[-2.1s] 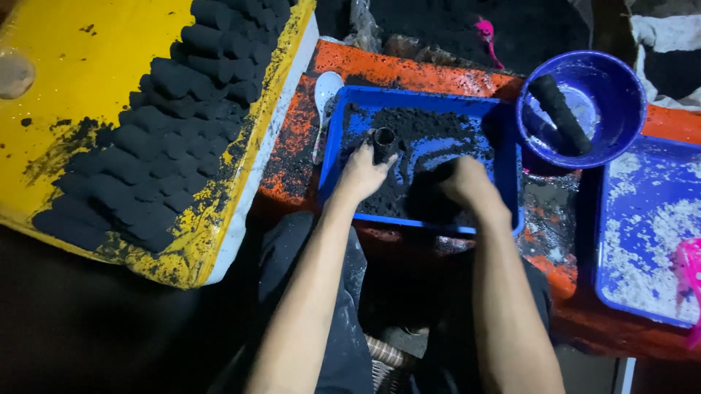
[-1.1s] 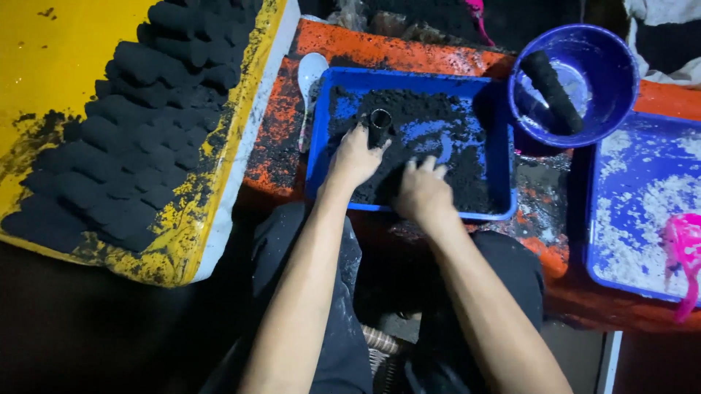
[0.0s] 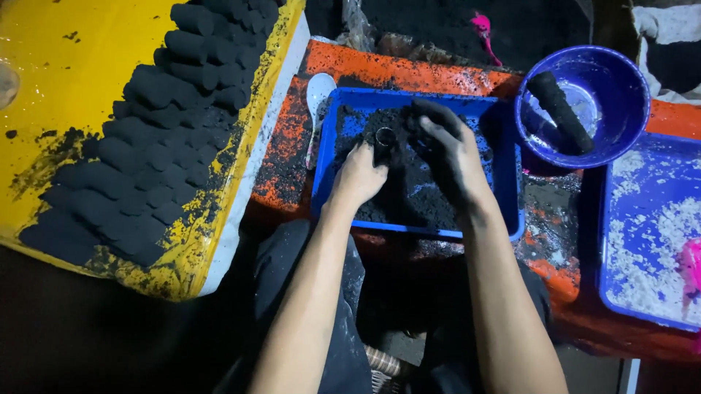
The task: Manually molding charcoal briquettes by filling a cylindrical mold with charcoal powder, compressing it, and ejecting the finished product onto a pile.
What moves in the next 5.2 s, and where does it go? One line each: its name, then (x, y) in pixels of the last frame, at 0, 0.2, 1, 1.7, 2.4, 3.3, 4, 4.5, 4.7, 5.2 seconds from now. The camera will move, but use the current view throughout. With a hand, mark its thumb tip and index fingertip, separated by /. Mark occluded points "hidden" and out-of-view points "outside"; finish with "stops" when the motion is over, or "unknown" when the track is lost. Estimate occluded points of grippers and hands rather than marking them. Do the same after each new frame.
right hand: (421, 116)/(417, 99) (407, 189)/(410, 148) (406, 131)/(404, 124) (430, 199)/(450, 187) (409, 140)/(413, 145) (385, 213)/(383, 186) (401, 126)/(405, 118) (387, 180)/(403, 142) (393, 200)/(386, 165) (401, 173)/(400, 164)

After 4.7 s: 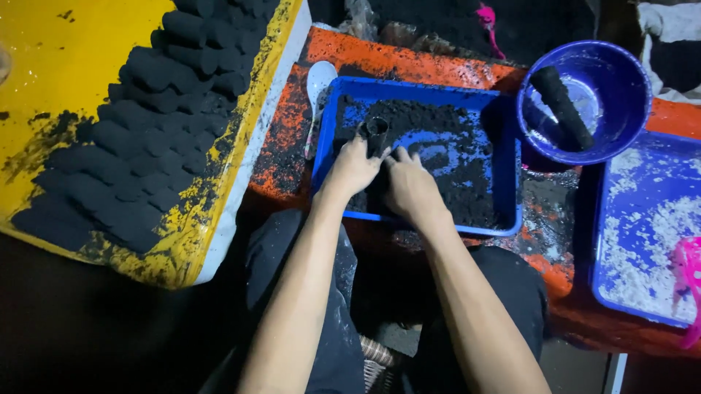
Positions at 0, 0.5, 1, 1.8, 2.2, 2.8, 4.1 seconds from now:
left hand: (382, 153)/(374, 143) (377, 161)/(369, 142) (376, 161)/(369, 141) (306, 129)/(301, 121) (366, 146)/(374, 114) (371, 157)/(376, 138) (381, 155)/(355, 103)
right hand: (392, 192)/(386, 157) (402, 165)/(401, 156) (408, 120)/(409, 107) (367, 153)/(373, 124) (377, 154)/(383, 127) (381, 161)/(387, 132) (530, 107)/(555, 90)

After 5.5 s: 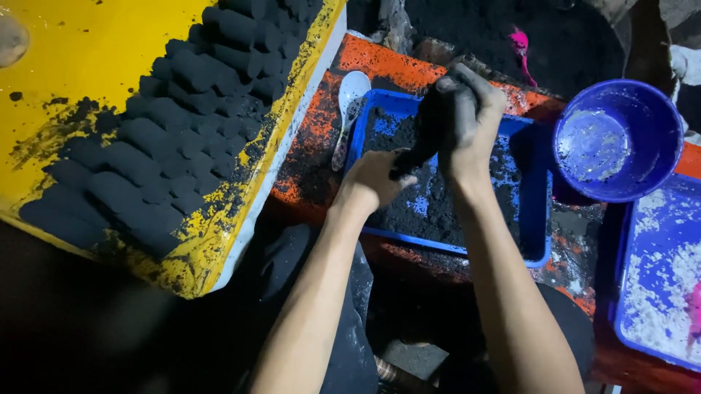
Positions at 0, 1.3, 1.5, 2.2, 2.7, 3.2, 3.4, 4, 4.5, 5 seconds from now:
metal cylindrical mold tube: (403, 164) (412, 161) (414, 161) (410, 164) (410, 164) (411, 164) (420, 164) (417, 162) (417, 155) (474, 147)
black tamping rod: (435, 120) (429, 123) (430, 130) (422, 143) (420, 146) (416, 146) (433, 146) (424, 143) (424, 119) (528, 186)
left hand: (414, 179)/(407, 163) (415, 167)/(405, 170) (428, 169)/(412, 166) (419, 170)/(409, 168) (414, 171)/(406, 165) (413, 174)/(408, 165) (416, 173)/(414, 171) (425, 172)/(417, 166) (424, 163)/(416, 164) (447, 151)/(437, 122)
right hand: (448, 87)/(436, 104) (439, 116)/(456, 119) (418, 119)/(470, 145) (433, 146)/(403, 131) (434, 144)/(406, 136) (430, 162)/(429, 146) (443, 161)/(443, 150) (441, 155)/(436, 146) (419, 131)/(424, 118) (558, 183)/(552, 191)

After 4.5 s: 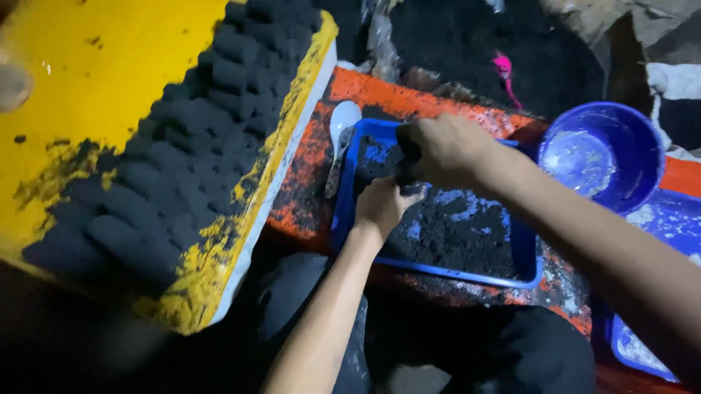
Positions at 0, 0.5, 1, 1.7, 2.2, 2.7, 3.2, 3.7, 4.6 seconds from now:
metal cylindrical mold tube: (407, 184) (461, 176) (441, 232) (433, 258) (448, 265) (523, 245) (512, 235) (514, 240) (512, 243)
black tamping rod: (411, 153) (519, 213) (468, 293) (448, 318) (450, 313) (516, 301) (508, 289) (508, 294) (511, 299)
cylindrical charcoal briquette: hidden hidden hidden hidden (412, 239) (414, 214) (409, 197) (413, 212) (38, 236)
left hand: (414, 192)/(406, 192) (434, 183)/(424, 155) (433, 208)/(406, 186) (453, 231)/(438, 237) (477, 248)/(460, 252) (435, 227)/(414, 188) (421, 219)/(419, 189) (451, 227)/(430, 195) (82, 278)/(41, 214)
right hand: (405, 166)/(410, 152) (542, 210)/(538, 217) (470, 309)/(468, 288) (439, 340)/(453, 325) (447, 319)/(436, 318) (511, 300)/(486, 303) (505, 287)/(484, 288) (509, 294)/(491, 285) (494, 289)/(483, 288)

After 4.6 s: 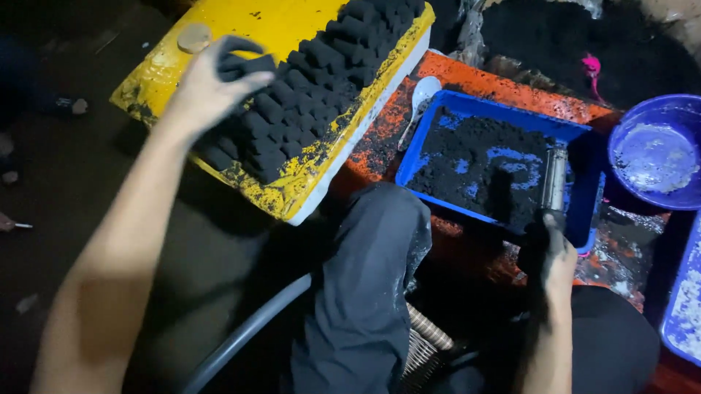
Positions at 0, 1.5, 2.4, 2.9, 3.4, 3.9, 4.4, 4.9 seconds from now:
metal cylindrical mold tube: (555, 178) (531, 175) (537, 173) (519, 164) (485, 159) (480, 155) (482, 152) (476, 146)
black tamping rod: (547, 230) (530, 222) (536, 224) (517, 220) (483, 201) (494, 198) (486, 195) (496, 198)
cylindrical charcoal briquette: (248, 67) (210, 143) (216, 147) stops
left hand: (272, 79)/(256, 50) (213, 141)/(196, 114) (183, 95)/(180, 91) (502, 129)/(468, 102) (503, 124)/(470, 127) (483, 128)/(478, 131) (490, 120)/(482, 126) (473, 111)/(462, 122)
right hand: (531, 216)/(521, 222) (528, 210)/(520, 217) (531, 214)/(526, 217) (511, 206)/(510, 208) (486, 194)/(466, 206) (503, 204)/(488, 216) (478, 204)/(476, 226) (508, 209)/(494, 223)

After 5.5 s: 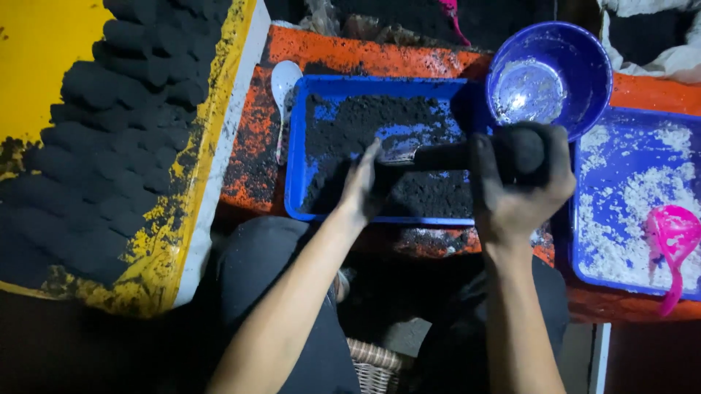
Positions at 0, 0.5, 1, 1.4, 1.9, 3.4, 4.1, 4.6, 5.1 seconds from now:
metal cylindrical mold tube: (394, 156) (379, 149) (360, 130) (402, 150) (402, 175) (384, 171) (370, 175) (336, 115) (328, 106)
black tamping rod: (471, 155) (420, 153) (415, 148) (476, 142) (477, 146) (460, 148) (513, 140) (453, 131) (445, 130)
left hand: (382, 138)/(372, 153) (381, 162)/(369, 133) (361, 110)/(343, 138) (396, 147)/(390, 126) (414, 190)/(406, 179) (390, 198)/(383, 191) (375, 202)/(376, 186) (365, 125)/(340, 105) (352, 116)/(340, 108)
right hand: (473, 138)/(503, 146) (410, 148)/(439, 138) (425, 151)/(453, 149) (518, 121)/(520, 135) (525, 112)/(523, 123) (525, 122)/(517, 128) (585, 122)/(558, 138) (447, 169)/(473, 132) (337, 161)/(346, 116)

